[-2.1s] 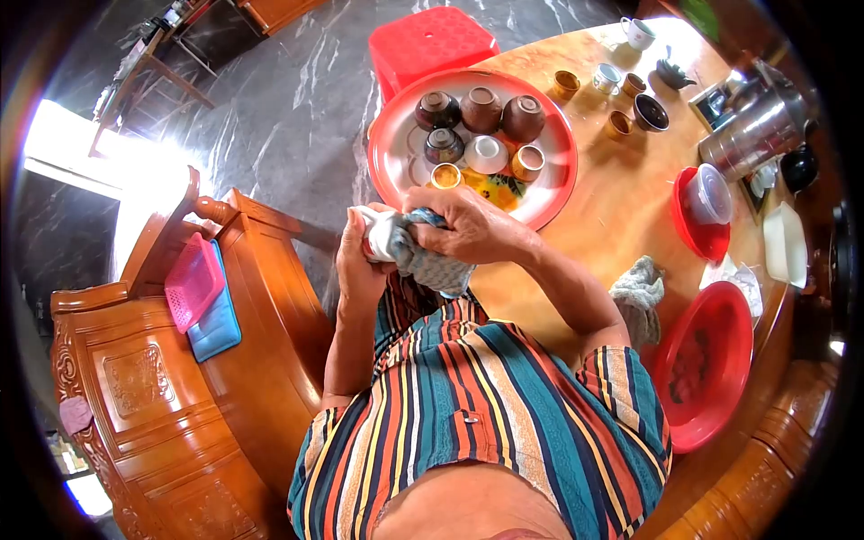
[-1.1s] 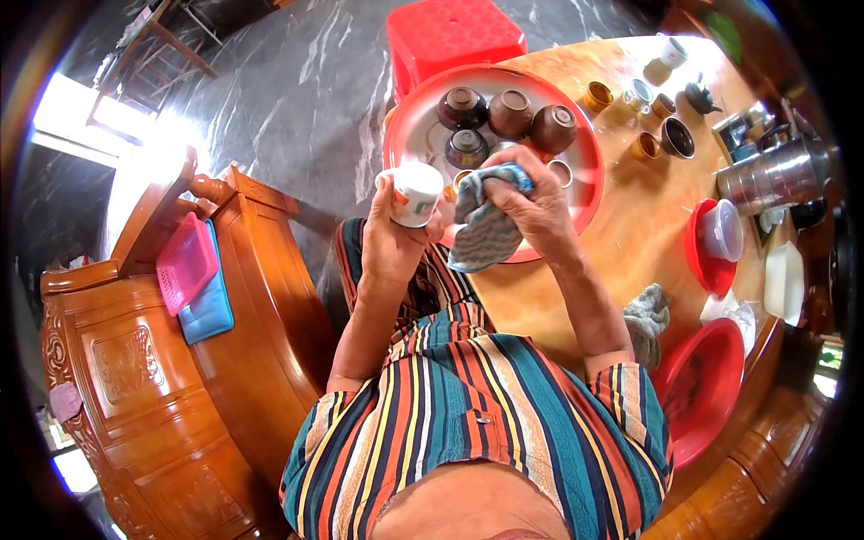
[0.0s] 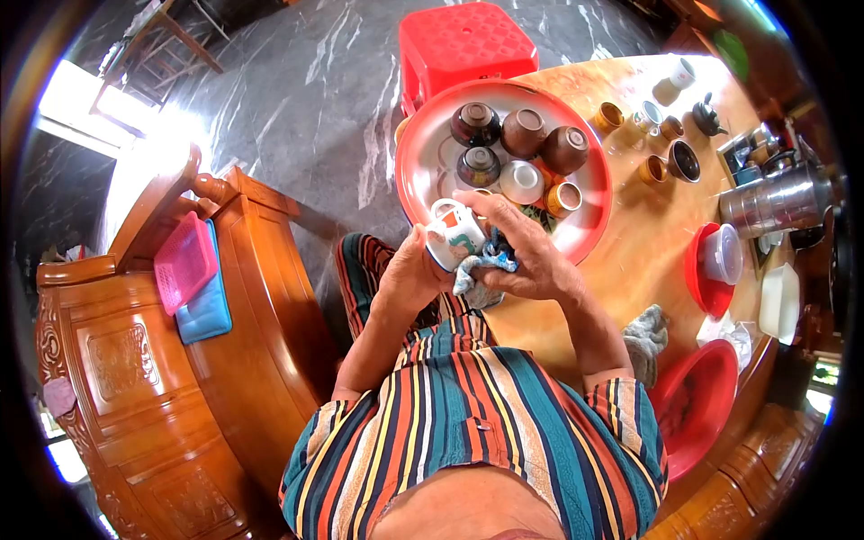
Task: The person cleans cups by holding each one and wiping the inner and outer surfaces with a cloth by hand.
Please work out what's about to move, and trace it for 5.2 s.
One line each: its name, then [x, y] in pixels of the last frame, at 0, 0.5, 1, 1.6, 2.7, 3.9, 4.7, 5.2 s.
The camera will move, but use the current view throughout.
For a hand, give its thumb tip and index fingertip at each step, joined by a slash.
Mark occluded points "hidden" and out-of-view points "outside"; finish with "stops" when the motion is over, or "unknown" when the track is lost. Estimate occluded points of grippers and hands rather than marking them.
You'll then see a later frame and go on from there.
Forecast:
small white mug with printed design: [455, 235] [456, 226] [438, 242] [435, 238] [444, 238] [453, 253] [443, 243] [432, 250]
blue and grey patterned cloth: [486, 259] [473, 262] [466, 265] [457, 273] [479, 263] [484, 273] [467, 255] [467, 264]
left hand: [417, 227]/[460, 218] [457, 255]/[455, 221] [456, 262]/[444, 224] [392, 226]/[428, 216] [445, 266]/[429, 220] [449, 264]/[448, 218] [435, 242]/[444, 221] [405, 227]/[441, 227]
right hand: [489, 278]/[464, 202] [479, 243]/[476, 202] [470, 249]/[454, 217] [448, 272]/[456, 213] [484, 229]/[460, 218] [486, 215]/[479, 232] [461, 250]/[461, 220] [459, 266]/[456, 233]

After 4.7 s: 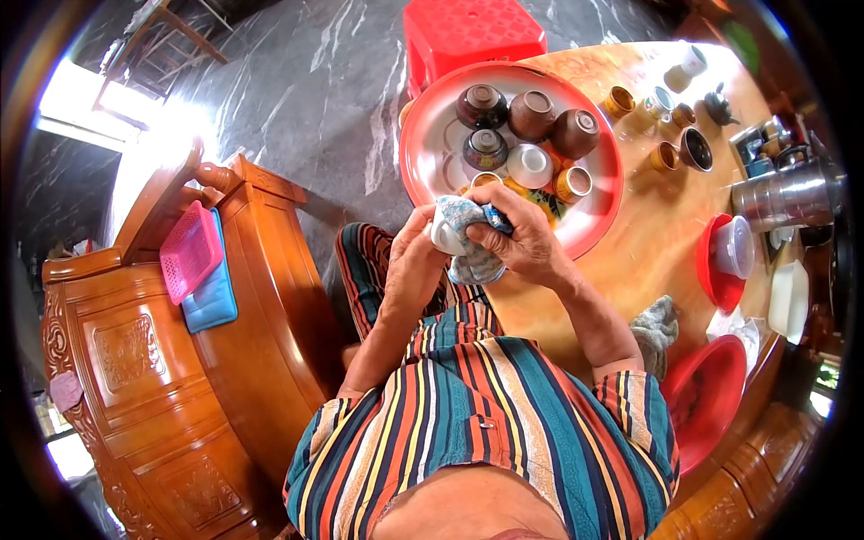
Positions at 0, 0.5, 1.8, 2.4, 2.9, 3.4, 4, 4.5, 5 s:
small white mug with printed design: [447, 228] [436, 235] [429, 255] [451, 234] [436, 234] [444, 223] [436, 224] [445, 218] [462, 215]
blue and grey patterned cloth: [471, 240] [472, 250] [465, 262] [483, 244] [467, 248] [479, 245] [451, 251] [467, 236] [481, 214]
left hand: [439, 227]/[449, 205] [408, 211]/[445, 211] [404, 222]/[441, 218] [420, 233]/[431, 209] [440, 226]/[447, 215] [460, 244]/[444, 206] [396, 206]/[445, 209] [422, 216]/[443, 204] [446, 201]/[462, 200]
right hand: [465, 235]/[466, 203] [464, 251]/[460, 217] [457, 274]/[456, 239] [481, 216]/[479, 207] [460, 244]/[465, 219] [473, 223]/[474, 206] [456, 265]/[450, 232] [463, 251]/[464, 220] [487, 217]/[488, 194]

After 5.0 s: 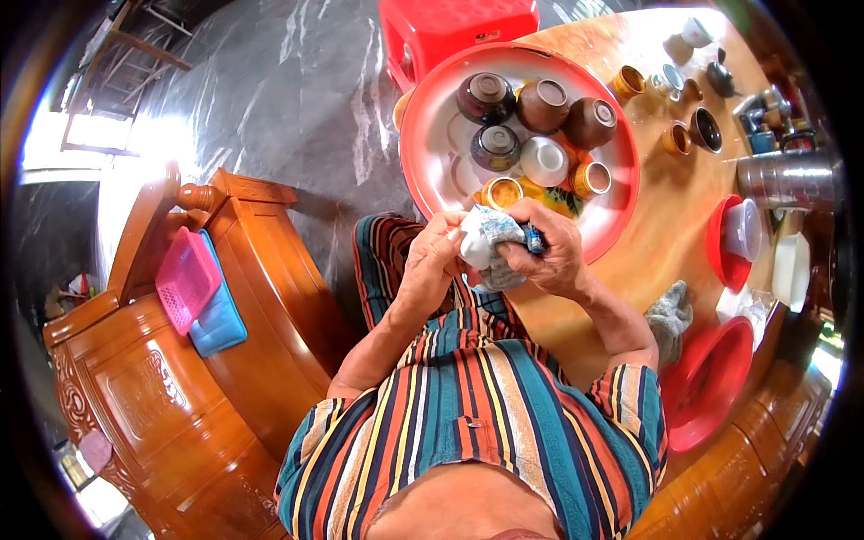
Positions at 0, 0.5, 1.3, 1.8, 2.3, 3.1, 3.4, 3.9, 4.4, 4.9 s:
small white mug with printed design: [474, 240] [462, 235] [437, 285] [462, 306] [445, 300] [451, 292] [442, 300] [458, 321] [465, 321] [457, 327]
blue and grey patterned cloth: [497, 244] [501, 244] [512, 307] [502, 327] [496, 335] [492, 318] [478, 314] [492, 338] [499, 327] [499, 329]
left hand: [454, 229]/[471, 220] [431, 210]/[474, 211] [407, 286]/[441, 265] [469, 326]/[462, 265] [397, 283]/[461, 278] [414, 293]/[451, 306] [406, 307]/[438, 296] [481, 358]/[456, 302] [479, 340]/[462, 308] [457, 359]/[446, 286]
right hand: [503, 247]/[504, 222] [497, 250]/[499, 220] [511, 305]/[513, 271] [492, 324]/[498, 292] [488, 332]/[479, 303] [482, 320]/[485, 293] [473, 329]/[486, 301] [491, 336]/[482, 305] [478, 360]/[472, 300] [479, 319]/[473, 308]

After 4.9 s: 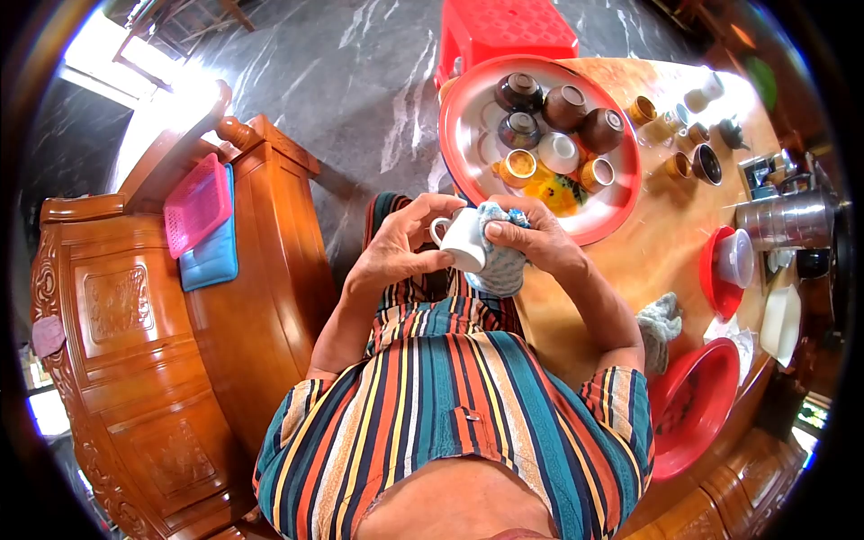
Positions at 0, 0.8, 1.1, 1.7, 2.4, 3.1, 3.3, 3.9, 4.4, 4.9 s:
small white mug with printed design: [464, 239] [457, 220] [470, 231] [460, 230] [453, 232] [456, 216] [461, 213] [466, 219] [444, 231] [462, 224]
blue and grey patterned cloth: [502, 251] [483, 229] [499, 235] [496, 239] [490, 241] [485, 238] [490, 229] [495, 230] [482, 256] [491, 239]
left hand: [459, 263]/[462, 202] [468, 254]/[454, 219] [480, 263]/[459, 232] [450, 239]/[445, 227] [435, 222]/[452, 216] [428, 213]/[458, 203] [445, 232]/[461, 214] [469, 252]/[472, 221] [412, 225]/[434, 222] [453, 243]/[465, 225]
right hand: [487, 230]/[480, 231] [473, 239]/[477, 194] [491, 200]/[482, 199] [486, 207]/[479, 204] [472, 261]/[471, 208] [485, 239]/[476, 175] [473, 236]/[474, 178] [481, 226]/[477, 192] [472, 263]/[453, 198] [464, 251]/[477, 195]

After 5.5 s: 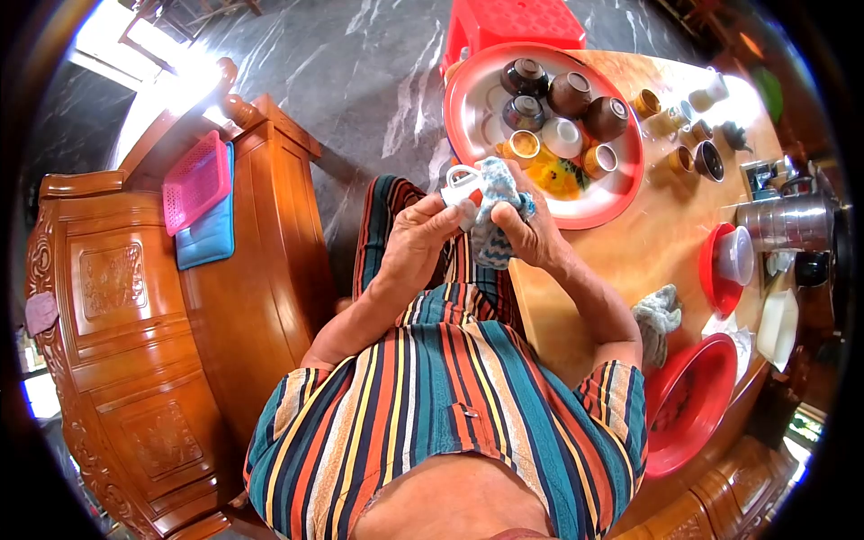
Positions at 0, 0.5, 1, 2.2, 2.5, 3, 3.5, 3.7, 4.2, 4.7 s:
small white mug with printed design: [463, 197] [458, 196] [464, 195] [453, 209] [443, 219] [448, 213] [442, 216] [440, 219] [442, 212] [459, 193]
blue and grey patterned cloth: [495, 212] [488, 217] [494, 209] [509, 181] [460, 217] [467, 217] [479, 219] [474, 222] [466, 225] [491, 225]
left hand: [458, 210]/[470, 190] [423, 185]/[452, 180] [458, 211]/[470, 193] [425, 188]/[447, 188] [424, 192]/[453, 192] [429, 195]/[457, 199] [422, 189]/[442, 196] [418, 193]/[441, 196] [415, 189]/[440, 195] [467, 227]/[469, 193]
right hand: [496, 203]/[483, 166] [466, 233]/[474, 153] [467, 216]/[478, 173] [502, 171]/[520, 146] [468, 231]/[465, 205] [468, 223]/[460, 178] [471, 210]/[455, 174] [466, 236]/[447, 186] [465, 247]/[434, 217] [477, 198]/[475, 169]

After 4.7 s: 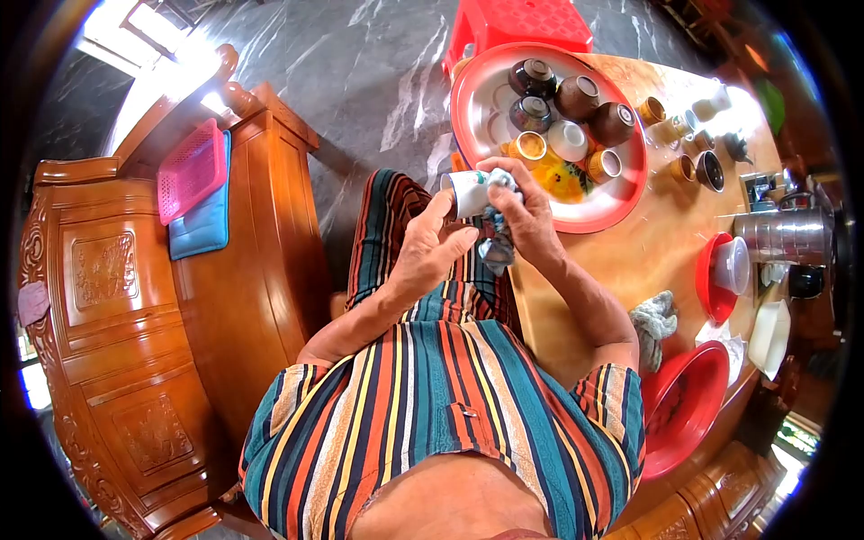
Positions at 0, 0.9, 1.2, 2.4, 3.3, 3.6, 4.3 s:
small white mug with printed design: [467, 193] [464, 207] [478, 231] [488, 233] [481, 209] [471, 198] [466, 191]
blue and grey patterned cloth: [498, 227] [493, 223] [512, 245] [517, 251] [515, 202] [503, 203] [505, 213]
left hand: [475, 229]/[478, 194] [467, 232]/[474, 213] [475, 258]/[480, 241] [471, 252]/[485, 228] [464, 207]/[480, 191] [459, 204]/[470, 184] [430, 184]/[455, 176]
right hand: [485, 199]/[484, 169] [475, 230]/[475, 185] [482, 201]/[482, 200] [488, 196]/[482, 205] [510, 174]/[517, 170] [491, 201]/[498, 189] [487, 220]/[501, 179]

